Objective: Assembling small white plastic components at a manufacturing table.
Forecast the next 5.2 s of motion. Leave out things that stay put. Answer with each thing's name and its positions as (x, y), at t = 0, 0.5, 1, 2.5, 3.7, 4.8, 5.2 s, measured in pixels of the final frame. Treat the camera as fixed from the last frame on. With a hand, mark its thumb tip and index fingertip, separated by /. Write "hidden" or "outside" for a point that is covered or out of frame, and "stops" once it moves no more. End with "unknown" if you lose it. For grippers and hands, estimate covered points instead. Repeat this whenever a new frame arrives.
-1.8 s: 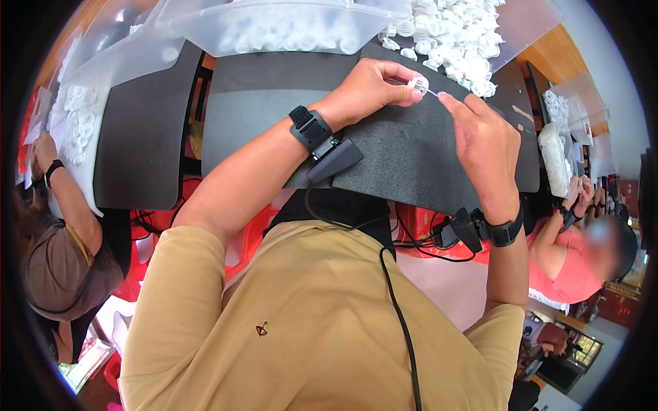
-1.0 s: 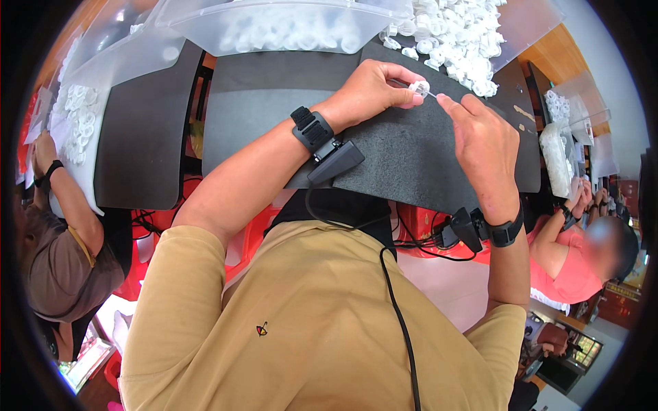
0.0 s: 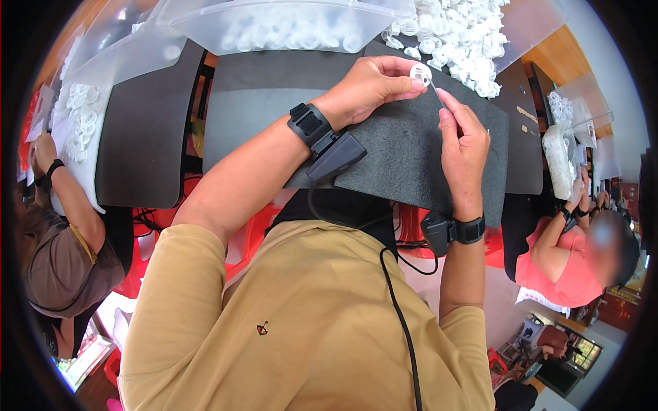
thin metal hand tool: (437, 95) (433, 94) (466, 94) (430, 105) (435, 103) (437, 100) (425, 110)
small white plastic cap: (421, 74) (422, 73) (424, 80) (423, 92) (423, 92) (423, 93) (422, 101)
left hand: (419, 82)/(422, 71) (420, 81)/(424, 71) (424, 90)/(428, 74) (420, 104)/(426, 86) (418, 104)/(425, 85) (419, 104)/(424, 86) (417, 109)/(423, 93)
right hand: (446, 111)/(441, 92) (440, 117)/(437, 95) (460, 111)/(459, 85) (448, 132)/(439, 111) (458, 135)/(446, 112) (462, 128)/(448, 109) (448, 130)/(435, 114)

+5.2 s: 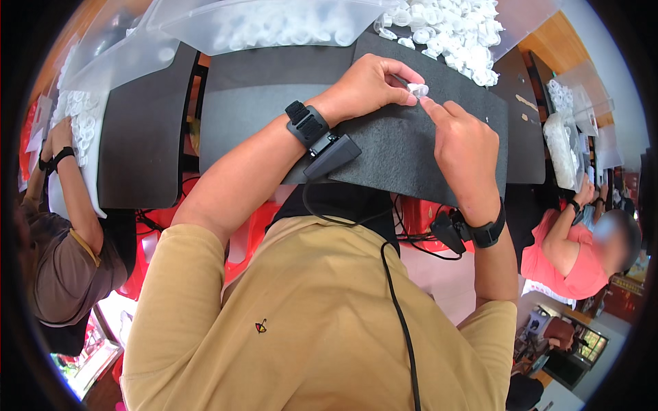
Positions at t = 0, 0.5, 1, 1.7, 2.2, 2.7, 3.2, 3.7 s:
thin metal hand tool: (421, 99) (434, 80) (440, 56) (447, 28) (438, 74) (448, 64) (445, 63) (431, 69)
small white plastic cap: (417, 90) (430, 94) hidden hidden hidden hidden hidden hidden
small white plastic cap: hidden hidden hidden (435, 48) (418, 74) (422, 74) (424, 72) (421, 67)
left hand: (413, 98)/(419, 83) (422, 101)/(431, 85) (422, 108)/(430, 90) (413, 73)/(414, 51) (417, 77)/(419, 65) (416, 78)/(419, 65) (419, 78)/(420, 63) (418, 65)/(420, 58)
right hand: (446, 118)/(432, 103) (436, 99)/(440, 80) outside (443, 47)/(435, 42) (429, 81)/(429, 69) (434, 77)/(432, 73) (435, 78)/(434, 75) (427, 83)/(424, 84)

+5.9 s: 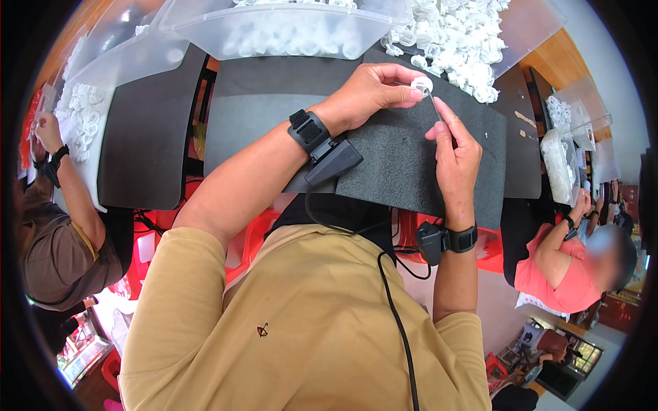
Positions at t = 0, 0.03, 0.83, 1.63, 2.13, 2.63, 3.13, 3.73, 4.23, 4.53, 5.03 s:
left hand: (418, 92)/(422, 79) (418, 93)/(422, 79) (419, 96)/(423, 80) (417, 98)/(420, 83) (419, 89)/(421, 80) (419, 89)/(422, 79) (419, 99)/(423, 85) (418, 103)/(424, 87) (422, 107)/(427, 91) (421, 107)/(426, 93) (417, 106)/(422, 94)
right hand: (442, 125)/(438, 101) (442, 125)/(438, 101) (459, 128)/(448, 101) (456, 125)/(440, 101) (449, 124)/(440, 96) (459, 130)/(447, 99) (450, 128)/(435, 105) (462, 128)/(446, 106) (460, 129)/(444, 107) (458, 129)/(444, 107) (453, 124)/(439, 107)

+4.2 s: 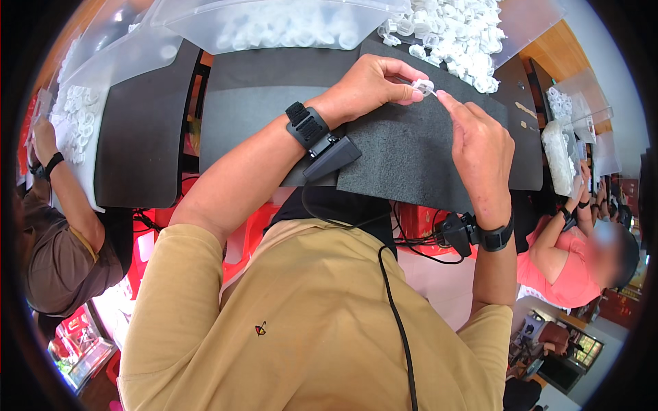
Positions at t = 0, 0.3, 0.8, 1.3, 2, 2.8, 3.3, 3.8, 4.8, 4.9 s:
thin metal hand tool: (433, 92) (431, 92) (426, 92) (428, 75) (450, 84) (426, 92) (432, 92) (427, 94) (436, 94) (440, 94)
small white plastic cap: (423, 87) (422, 89) (418, 88) (422, 95) (421, 81) (422, 83) (421, 80) (423, 83) (431, 114) (433, 113)
left hand: (421, 97)/(426, 81) (421, 96)/(425, 83) (416, 96)/(421, 84) (423, 98)/(427, 90) (415, 87)/(423, 70) (415, 93)/(424, 75) (413, 90)/(423, 72) (415, 93)/(423, 74) (426, 113)/(438, 86) (427, 115)/(438, 87)
right hand: (460, 119)/(444, 96) (459, 119)/(444, 97) (454, 114)/(439, 97) (427, 95)/(427, 86) (446, 101)/(445, 87) (448, 122)/(434, 99) (454, 127)/(440, 100) (451, 123)/(437, 99) (439, 106)/(441, 98) (440, 105)/(440, 101)

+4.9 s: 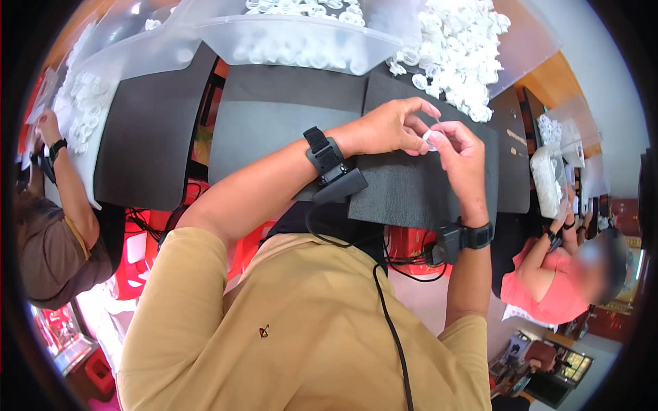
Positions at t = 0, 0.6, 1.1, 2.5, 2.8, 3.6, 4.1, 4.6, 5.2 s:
thin metal hand tool: (439, 122) (440, 63) (432, 77) (439, 106) (436, 106) (434, 122) (434, 121) (435, 114) (430, 115)
left hand: (426, 142)/(437, 116) (428, 128)/(424, 141) (422, 111)/(426, 110) (421, 107)/(426, 94) (420, 106)/(423, 93) (417, 108)/(421, 96) (417, 111)/(422, 98) (418, 113)/(422, 97) (420, 119)/(425, 101)
right hand: (438, 133)/(438, 129) (435, 64)/(440, 57) (422, 80)/(429, 80) (433, 112)/(427, 117) (433, 115)/(425, 116) (442, 138)/(437, 117) (443, 139)/(436, 116) (451, 143)/(441, 118) (448, 142)/(437, 119)

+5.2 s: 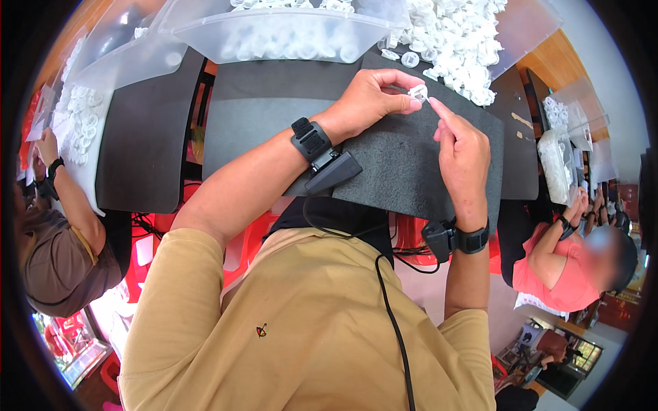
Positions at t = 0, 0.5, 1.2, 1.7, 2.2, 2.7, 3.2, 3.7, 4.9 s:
thin metal hand tool: (427, 99) (435, 95) (428, 99) (425, 103) (439, 101) (427, 101) (432, 105) (427, 106) (445, 96)
right hand: (448, 127)/(434, 103) (456, 125)/(442, 102) (449, 125)/(437, 103) (451, 127)/(435, 104) (454, 128)/(447, 103) (446, 131)/(435, 106) (455, 131)/(442, 107) (450, 130)/(437, 108) (455, 120)/(447, 93)

